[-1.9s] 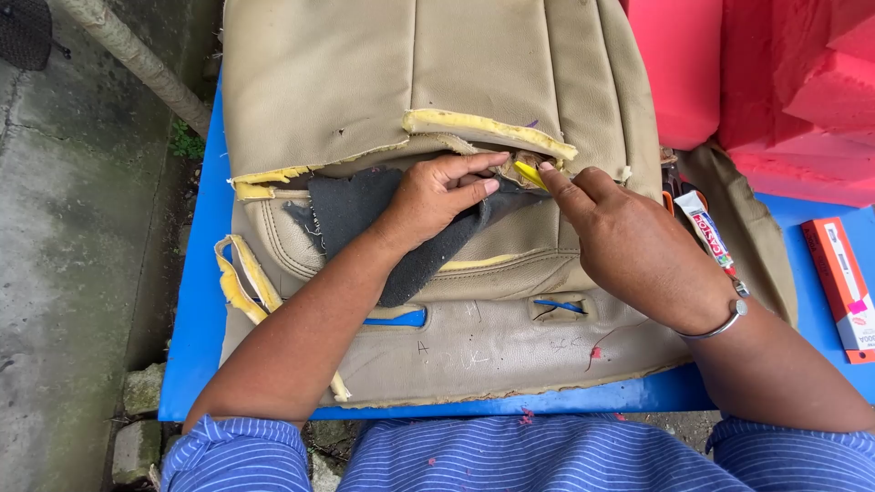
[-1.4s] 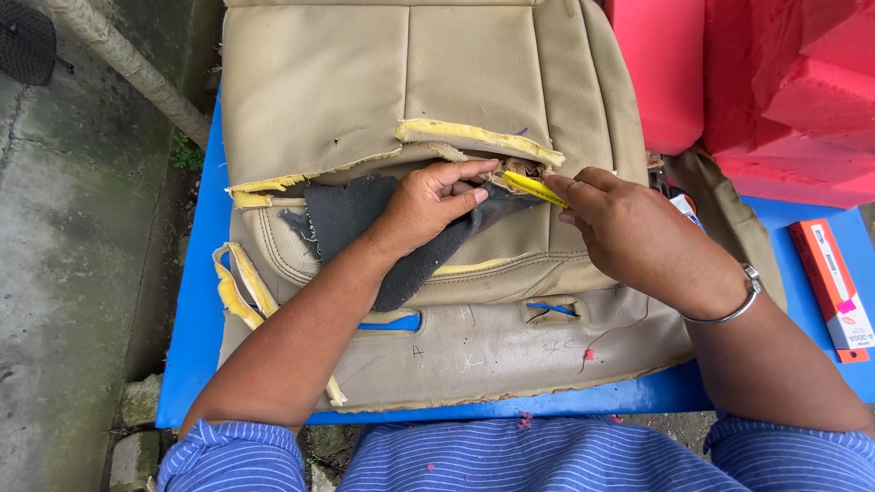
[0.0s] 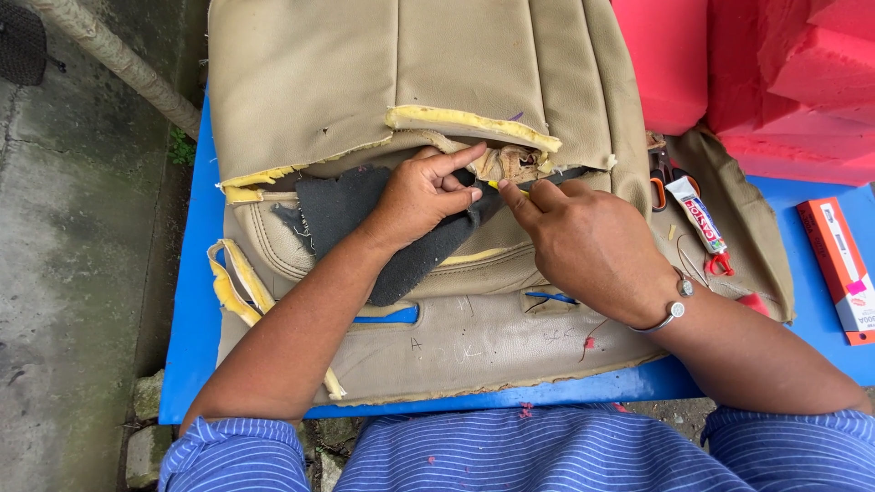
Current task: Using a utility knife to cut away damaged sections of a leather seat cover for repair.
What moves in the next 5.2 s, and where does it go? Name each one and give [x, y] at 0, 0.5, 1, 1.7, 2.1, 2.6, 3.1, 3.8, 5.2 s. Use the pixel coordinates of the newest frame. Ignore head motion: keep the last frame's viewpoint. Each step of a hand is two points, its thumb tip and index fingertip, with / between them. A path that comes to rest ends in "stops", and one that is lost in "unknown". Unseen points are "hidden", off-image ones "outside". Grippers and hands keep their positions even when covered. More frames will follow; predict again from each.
yellow utility knife: [494, 183] [509, 188] [510, 191] [495, 191] [511, 189] [511, 188] [488, 188] [497, 200] [544, 183]
right hand: [546, 226]/[504, 181] [570, 229]/[520, 182] [541, 228]/[504, 183] [558, 238]/[507, 186] [552, 233]/[505, 179] [577, 239]/[524, 183] [520, 227]/[495, 188] [537, 247]/[505, 199] [610, 244]/[558, 189]

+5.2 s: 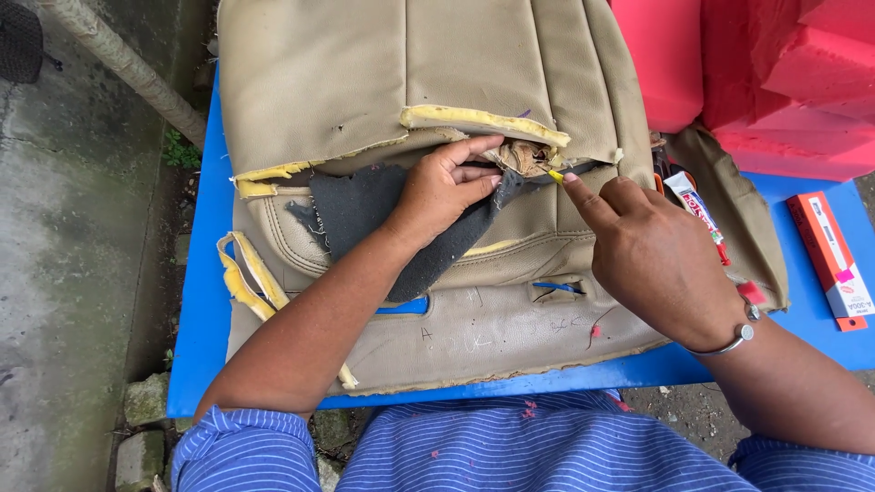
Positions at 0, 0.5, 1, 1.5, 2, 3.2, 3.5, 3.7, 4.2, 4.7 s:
yellow utility knife: [555, 175] [552, 151] [550, 179] [535, 186] [565, 187] [544, 187] [545, 188] [562, 191] [601, 165] [564, 178]
left hand: [498, 181]/[501, 139] [496, 141]/[503, 129] [514, 199]/[511, 145] [517, 209]/[512, 142] [506, 212]/[509, 126] [520, 212]/[516, 133] [511, 216]/[524, 130] [506, 215]/[524, 124] [530, 176]/[539, 123] [531, 210]/[536, 115]
right hand: [619, 233]/[569, 180] [619, 196]/[569, 150] [619, 209]/[562, 173] [584, 218]/[548, 183] [633, 224]/[582, 183] [584, 216]/[550, 184] [581, 217]/[551, 190] [627, 218]/[572, 196] [668, 188]/[615, 154] [640, 194]/[575, 171]

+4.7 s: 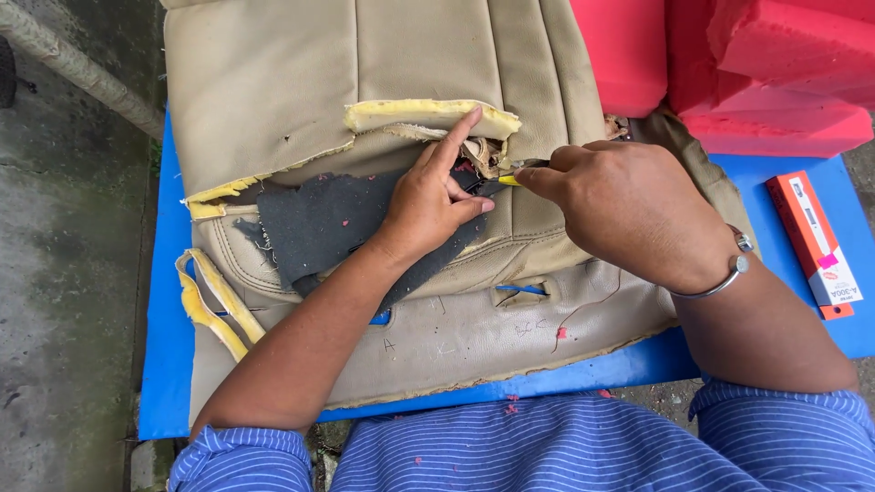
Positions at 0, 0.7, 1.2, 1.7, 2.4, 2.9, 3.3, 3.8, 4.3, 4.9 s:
yellow utility knife: [509, 179] [520, 176] [513, 178] [552, 158] [558, 144] [513, 202] [520, 208] [526, 174] [499, 175] [496, 173]
beige leather seat cover: [386, 145] [386, 145] [386, 146] [391, 143] [383, 132] [378, 129] [382, 135] [376, 137] stops
left hand: [486, 211]/[478, 113] [474, 211]/[476, 107] [470, 210]/[469, 103] [480, 168]/[479, 105] [450, 160]/[463, 118] [440, 160]/[452, 108] [446, 149]/[463, 121] [459, 178]/[472, 131] [463, 194]/[477, 126] [465, 185]/[476, 125]
right hand: [586, 192]/[520, 170] [597, 187]/[533, 167] [585, 189]/[523, 175] [613, 159]/[563, 146] [644, 178]/[575, 136] [552, 208]/[554, 208] [543, 223]/[537, 206] [601, 198]/[540, 155] [577, 200]/[519, 168] [564, 203]/[515, 167]

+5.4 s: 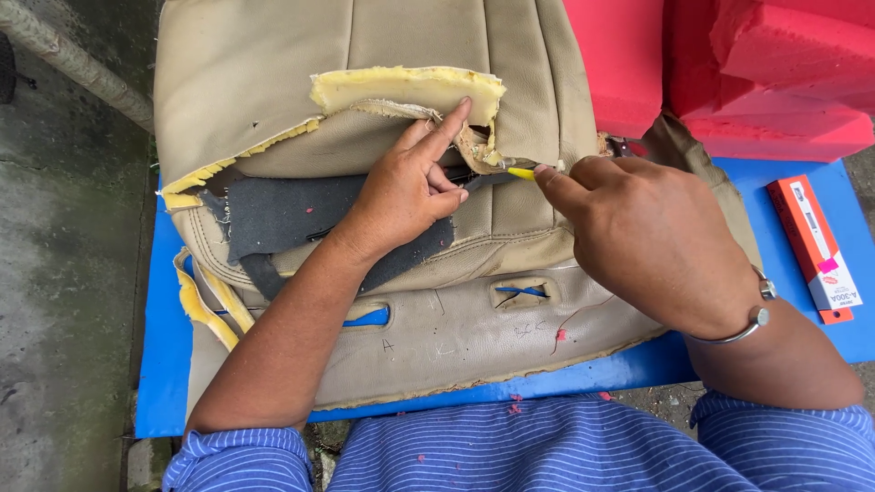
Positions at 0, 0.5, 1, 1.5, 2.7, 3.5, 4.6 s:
yellow utility knife: [522, 172] [510, 180] [527, 178] [556, 173] [519, 177] [533, 175] [557, 176]
left hand: [459, 198]/[468, 105] [460, 202]/[468, 105] [458, 194]/[465, 99] [472, 175]/[459, 150] [479, 201]/[496, 151] [470, 207]/[487, 113] [489, 177]/[508, 130]
right hand: [591, 199]/[544, 170] [583, 206]/[531, 176] [599, 204]/[565, 195] [645, 204]/[585, 167] [588, 204]/[550, 189] [602, 201]/[559, 178] [641, 204]/[579, 175]

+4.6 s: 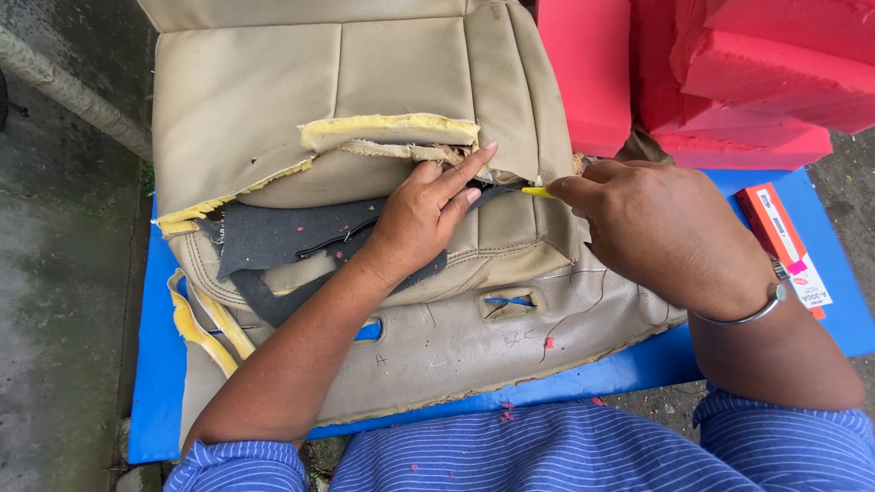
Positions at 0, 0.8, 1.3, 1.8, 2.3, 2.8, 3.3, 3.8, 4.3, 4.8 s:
yellow utility knife: [536, 191] [541, 182] [533, 185] [523, 194] [526, 188] [547, 188] [543, 190] [522, 187] [537, 190] [554, 204]
left hand: [473, 193]/[489, 149] [484, 196]/[503, 165] [486, 204]/[510, 159] [480, 201]/[511, 156] [478, 203]/[511, 157] [499, 210]/[516, 161] [490, 198]/[517, 147] [490, 198]/[517, 148] [489, 198]/[517, 141] [499, 196]/[521, 152]
right hand: [614, 215]/[556, 190] [612, 204]/[569, 183] [612, 209]/[556, 183] [603, 212]/[545, 190] [602, 221]/[546, 191] [621, 211]/[582, 199] [617, 220]/[568, 188] [585, 214]/[551, 199] [600, 216]/[564, 207] [601, 220]/[565, 184]

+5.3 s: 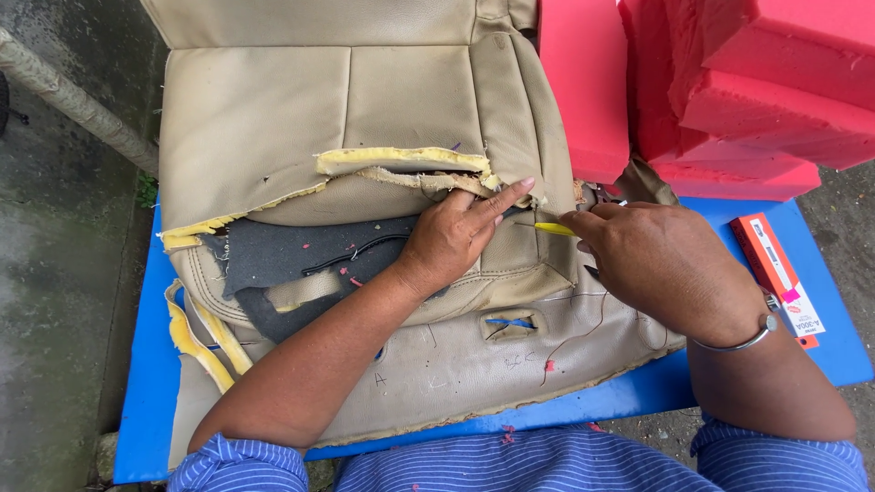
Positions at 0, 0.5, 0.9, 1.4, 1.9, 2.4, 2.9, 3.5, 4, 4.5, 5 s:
yellow utility knife: [554, 228] [565, 225] [528, 210] [534, 209] [542, 220] [534, 211] [535, 213] [542, 215] [540, 214] [551, 216] [537, 214]
left hand: [497, 218]/[525, 185] [495, 221]/[527, 183] [486, 222]/[526, 180] [482, 216]/[517, 179] [479, 223]/[519, 175] [483, 227]/[520, 177] [490, 225]/[522, 170] [499, 225]/[530, 174] [510, 225]/[536, 187] [501, 217]/[535, 178] [494, 219]/[532, 176]
right hand: [605, 252]/[568, 221] [615, 244]/[576, 204] [587, 242]/[538, 201] [598, 243]/[546, 201] [605, 253]/[555, 213] [588, 251]/[548, 205] [565, 237]/[532, 214] [607, 236]/[560, 220] [601, 238]/[558, 220] [604, 239]/[570, 214] [603, 247]/[547, 209]

